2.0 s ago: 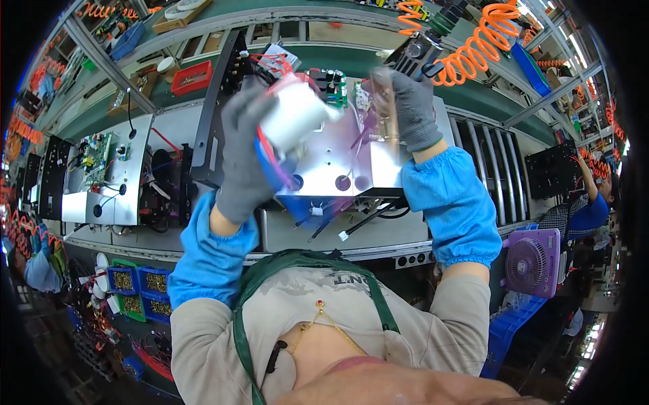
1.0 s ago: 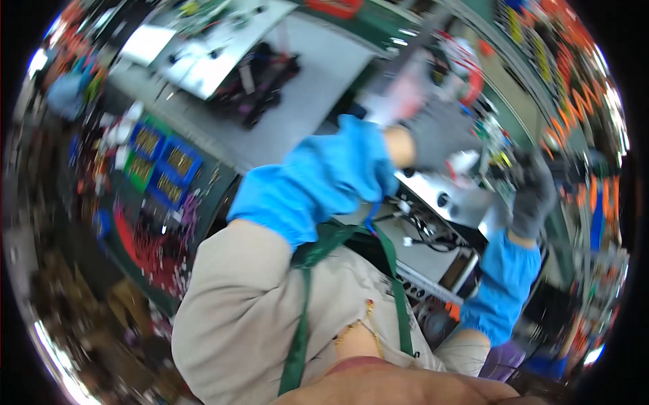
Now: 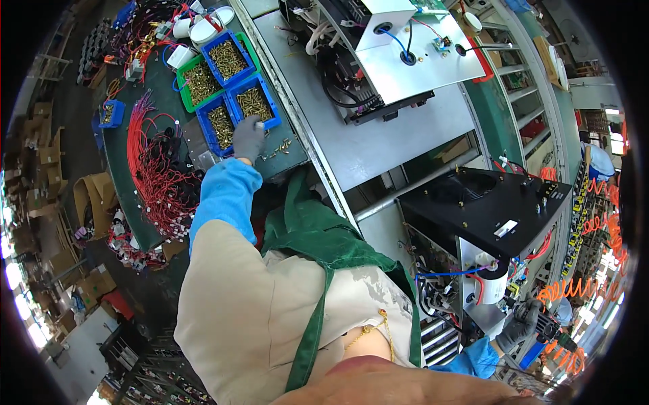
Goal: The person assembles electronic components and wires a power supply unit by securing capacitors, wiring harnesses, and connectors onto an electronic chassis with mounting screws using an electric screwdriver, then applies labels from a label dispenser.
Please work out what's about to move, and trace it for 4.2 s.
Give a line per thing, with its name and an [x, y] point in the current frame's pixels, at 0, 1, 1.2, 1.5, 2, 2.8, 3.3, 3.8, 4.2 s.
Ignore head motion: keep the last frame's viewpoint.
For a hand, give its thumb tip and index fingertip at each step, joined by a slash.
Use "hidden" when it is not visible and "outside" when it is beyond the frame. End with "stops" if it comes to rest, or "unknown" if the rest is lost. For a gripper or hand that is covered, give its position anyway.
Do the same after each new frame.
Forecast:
pistol-sized power screwdriver with orange coiled hose: [537, 322] [538, 306] [542, 315] [541, 314] [534, 323] [515, 383] [508, 377] [505, 388] [525, 378]
small brass screw: hidden hidden hidden hidden hidden [495, 294] [504, 307] [512, 320] [519, 331]
left hand: [255, 128]/[252, 118] [223, 120]/[219, 116] [230, 116]/[222, 116] [221, 118]/[218, 112] [214, 111]/[211, 112] [496, 286]/[495, 285] [499, 293]/[501, 291] [497, 295]/[496, 294] [489, 283]/[508, 270]
right hand: [537, 307]/[531, 306] [534, 296]/[533, 294] [534, 302]/[530, 304] [536, 303]/[530, 305] [527, 314]/[540, 302] [517, 377]/[526, 369] [509, 383]/[515, 373] [505, 385]/[518, 379] [529, 375]/[535, 357]

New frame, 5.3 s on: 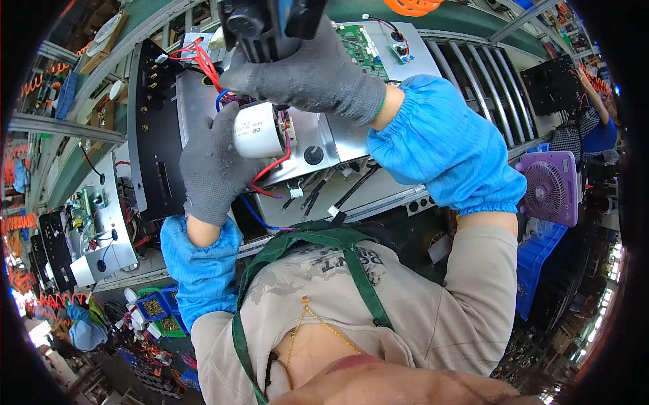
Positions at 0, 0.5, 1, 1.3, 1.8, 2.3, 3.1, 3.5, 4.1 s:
pistol-sized power screwdriver with orange coiled hose: [272, 28] [260, 34] [271, 24] [274, 15] [269, 4] [174, 49] outside outside [233, 3]
left hand: [267, 155]/[240, 106] [268, 158]/[237, 109] [269, 160]/[238, 109] [269, 157]/[238, 107] [269, 159]/[231, 109] [167, 160]/[224, 132] [201, 146]/[222, 128] [202, 151]/[217, 127] [212, 165]/[211, 143]
right hand: [226, 88]/[232, 59] [223, 92]/[223, 58] [229, 76]/[239, 50] [233, 72]/[241, 40] [225, 60]/[230, 30] [118, 54]/[134, 71] outside/[203, 16] outside/[217, 12] [207, 8]/[205, 15]

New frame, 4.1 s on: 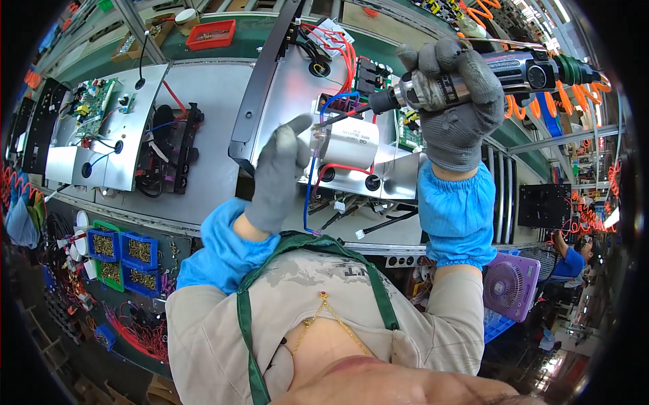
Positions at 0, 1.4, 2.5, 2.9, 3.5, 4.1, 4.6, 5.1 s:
pistol-sized power screwdriver with orange coiled hose: [477, 81] [357, 41] [421, 59] [507, 150] [520, 180] [490, 147] [433, 101] [435, 99]
small brass screw: hidden hidden [293, 180] [332, 188] [368, 184] [413, 180] hidden hidden
left hand: [306, 142]/[304, 124] [338, 174]/[319, 165] [259, 144]/[313, 144] [300, 158]/[342, 162] [346, 182]/[357, 180] [330, 168]/[314, 119] [329, 170]/[312, 125] [320, 170]/[310, 128]
right hand: [465, 68]/[448, 61] [310, 70]/[309, 64] [439, 51]/[365, 38] [516, 153]/[480, 147] [540, 169]/[519, 164] [465, 126]/[465, 121] [405, 102]/[415, 82] [406, 100]/[409, 79]

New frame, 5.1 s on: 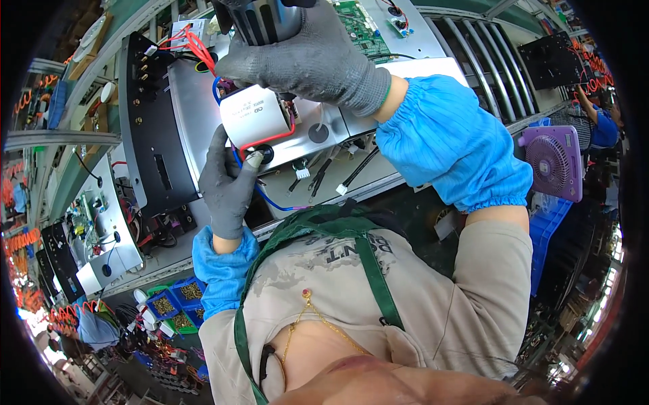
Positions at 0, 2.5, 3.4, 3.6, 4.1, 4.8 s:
pistol-sized power screwdriver with orange coiled hose: [264, 20] [272, 8] outside outside outside outside
white circuit breaker with metal bracket and red wires: [190, 36] [190, 36] [190, 36] [190, 36] [204, 27] [163, 85]
left hand: [260, 155]/[224, 125] [254, 156]/[220, 129] [246, 143]/[216, 118] [214, 23]/[175, 12] [209, 35]/[185, 27] [233, 87]/[136, 84]
right hand: [215, 62]/[218, 31] [242, 48]/[247, 28] [243, 21]/[251, 5] [242, 27]/[240, 3] [261, 27]/[253, 1] outside

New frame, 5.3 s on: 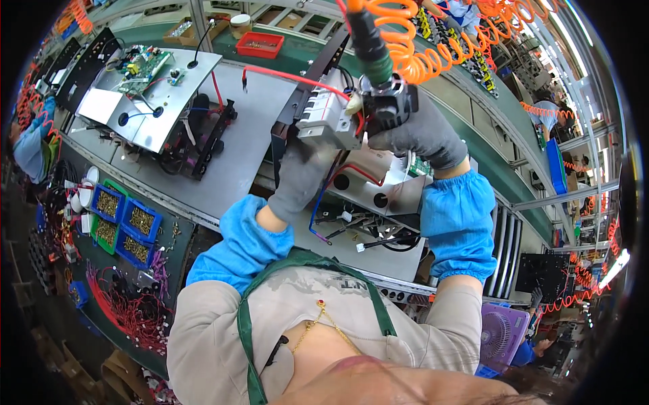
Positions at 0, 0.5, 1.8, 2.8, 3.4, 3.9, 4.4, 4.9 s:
pistol-sized power screwdriver with orange coiled hose: [385, 101] [344, 95] [311, 87] [457, 94] [366, 117] [400, 132] [388, 134] [398, 115]
white circuit breaker with metal bracket and red wires: [327, 118] [319, 130] [292, 128] [300, 117] [317, 121] stops
left hand: [335, 150]/[332, 136] [310, 150]/[323, 142] [304, 146]/[311, 120] [283, 135]/[302, 125] [226, 209]/[226, 196] [117, 206]/[115, 204] [116, 202]/[116, 202] [107, 203]/[107, 199]
right hand: [376, 140]/[359, 99] [345, 140]/[345, 106] [316, 132]/[313, 94] [449, 80]/[450, 48] [339, 138]/[347, 82] [367, 139]/[372, 113] [354, 146]/[365, 115] [361, 132]/[366, 99]

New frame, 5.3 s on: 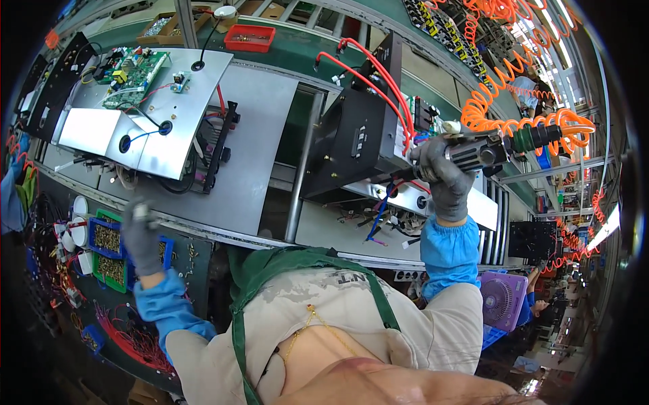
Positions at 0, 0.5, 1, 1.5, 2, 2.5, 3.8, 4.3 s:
pistol-sized power screwdriver with orange coiled hose: [469, 157] [518, 188] [520, 190] [518, 173] [476, 52] [425, 46] [306, 3] [279, 26]
white circuit breaker with metal bracket and red wires: [396, 145] [396, 145] [396, 145] [396, 145] [396, 145] [356, 142] [366, 145] [371, 147]
small brass screw: hidden hidden hidden hidden [304, 81] [285, 116] [279, 113] [289, 98]
left hand: [143, 210]/[141, 199] [322, 171]/[330, 161] [328, 170]/[333, 159] [340, 171]/[341, 161] [320, 161]/[376, 159] [345, 152]/[379, 138] [351, 158]/[381, 142] [352, 159]/[389, 145]
right hand: [437, 160]/[440, 128] [531, 196]/[532, 184] [526, 193]/[514, 176] [529, 172]/[523, 138] [505, 50]/[498, 24] [455, 28]/[439, 5] outside [231, 6]/outside

